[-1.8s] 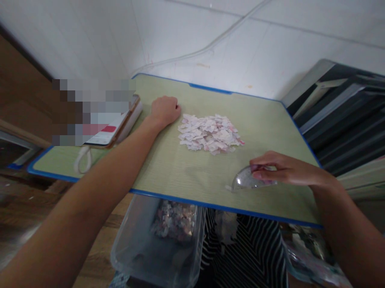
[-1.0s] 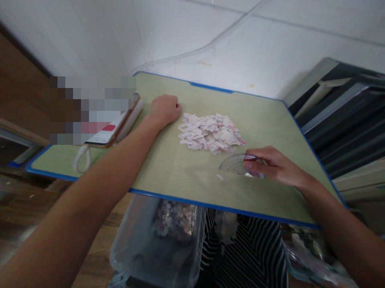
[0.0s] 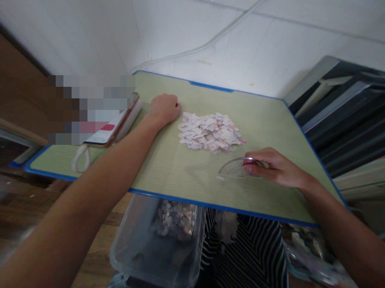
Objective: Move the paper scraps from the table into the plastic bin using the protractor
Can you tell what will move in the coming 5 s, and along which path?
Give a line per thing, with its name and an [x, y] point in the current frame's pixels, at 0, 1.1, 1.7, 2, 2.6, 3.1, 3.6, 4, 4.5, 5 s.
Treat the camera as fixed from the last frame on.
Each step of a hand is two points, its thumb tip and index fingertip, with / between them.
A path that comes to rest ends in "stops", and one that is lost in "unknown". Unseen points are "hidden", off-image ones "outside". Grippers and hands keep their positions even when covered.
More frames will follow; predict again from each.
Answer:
clear plastic protractor: [239, 169] [243, 161] [254, 192] [259, 196] [241, 167] [229, 169] [192, 182] [189, 188] [250, 132] [256, 142]
narrow white paper scrap: [221, 178] [223, 168] [240, 211] [227, 227] hidden hidden hidden hidden hidden hidden
right hand: [241, 167]/[256, 174] [244, 158]/[256, 168] [250, 187]/[271, 192] [254, 191]/[273, 192] [240, 165]/[258, 173] [227, 167]/[245, 173] [194, 184]/[207, 187] [190, 191]/[206, 193] [250, 129]/[254, 139] [249, 141]/[260, 144]

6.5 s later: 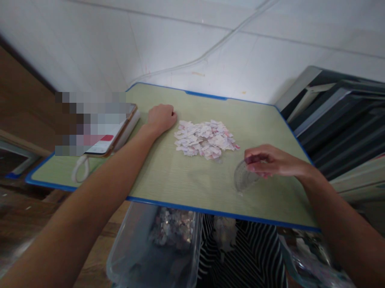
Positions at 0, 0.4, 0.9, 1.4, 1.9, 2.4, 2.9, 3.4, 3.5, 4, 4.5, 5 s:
clear plastic protractor: [247, 174] [254, 197] [251, 193] [246, 180] [247, 154] [224, 168] [212, 181] [216, 191] [211, 184] [217, 174] [200, 192] [198, 199]
small pale paper scrap: [241, 194] [253, 214] [253, 218] hidden hidden hidden hidden hidden hidden hidden hidden hidden
translucent scrap: hidden hidden hidden hidden [218, 160] [208, 171] [202, 189] [200, 199] [195, 192] [198, 179] [183, 200] hidden
right hand: [242, 170]/[254, 171] [249, 193]/[259, 188] [245, 187]/[258, 184] [245, 175]/[254, 175] [244, 154]/[257, 157] [225, 166]/[239, 171] [209, 180]/[227, 181] [214, 188]/[228, 187] [208, 182]/[223, 184] [215, 167]/[233, 173] [199, 188]/[214, 191] [201, 195]/[217, 197]

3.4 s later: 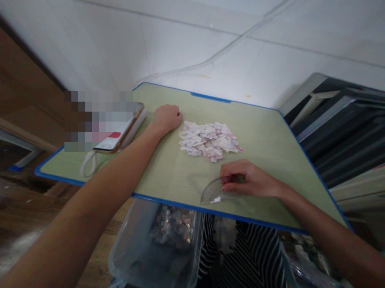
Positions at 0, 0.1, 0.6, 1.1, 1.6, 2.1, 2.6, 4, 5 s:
clear plastic protractor: [219, 191] [213, 185] [220, 175] [203, 192] [201, 198] [239, 155] [234, 159] [233, 160] [233, 163]
translucent scrap: [203, 198] [198, 192] [201, 179] [185, 199] hidden hidden hidden hidden hidden
square white paper scrap: hidden hidden hidden hidden hidden [213, 159] [213, 159] [208, 162] [209, 173]
right hand: [217, 188]/[231, 188] [211, 183]/[225, 185] [218, 168]/[236, 174] [202, 188]/[216, 192] [205, 194]/[220, 197] [239, 151]/[245, 158] [237, 156]/[245, 163] [233, 158]/[243, 168] [232, 160]/[242, 170]

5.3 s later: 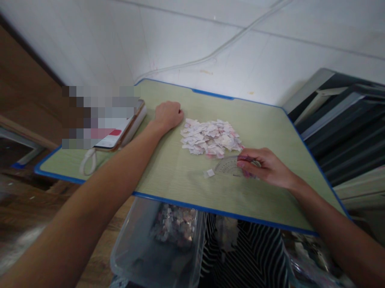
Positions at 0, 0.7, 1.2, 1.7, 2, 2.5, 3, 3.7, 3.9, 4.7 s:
clear plastic protractor: [233, 167] [233, 166] [243, 163] [243, 163] [238, 166] [244, 170] [239, 169] [241, 171] [219, 160] [180, 157]
square white paper scrap: [211, 173] [211, 173] [211, 173] [211, 173] [215, 172] [216, 174] [218, 175] [164, 160] [164, 160] [167, 164]
right hand: [235, 161]/[245, 172] [235, 161]/[244, 172] [241, 159]/[250, 168] [241, 160]/[249, 167] [239, 164]/[248, 172] [243, 167]/[253, 176] [239, 165]/[245, 173] [240, 167]/[250, 175] [220, 157]/[227, 165] [180, 153]/[185, 158]

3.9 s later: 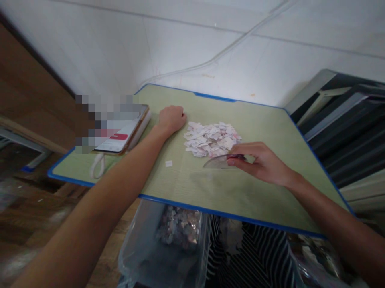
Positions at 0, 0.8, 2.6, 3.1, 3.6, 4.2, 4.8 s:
clear plastic protractor: [223, 162] [184, 159] hidden [266, 205] [238, 194] [210, 182] [190, 191]
square white paper scrap: [169, 163] [171, 167] hidden [251, 221] hidden hidden hidden
translucent scrap: [210, 177] [210, 177] [210, 177] [210, 177] [210, 177] [202, 180] [177, 206]
right hand: [223, 159]/[230, 167] [184, 156]/[188, 160] unknown

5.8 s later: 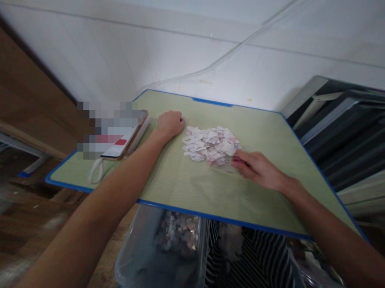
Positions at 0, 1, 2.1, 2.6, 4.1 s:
clear plastic protractor: [229, 165] [209, 189] [248, 161] [245, 161] [245, 170]
pink paper scrap: hidden hidden [222, 162] [222, 168] [220, 180]
right hand: [231, 163]/[239, 169] [210, 186]/[219, 192] [242, 155]/[254, 163] [240, 157]/[252, 165] [238, 165]/[250, 171]

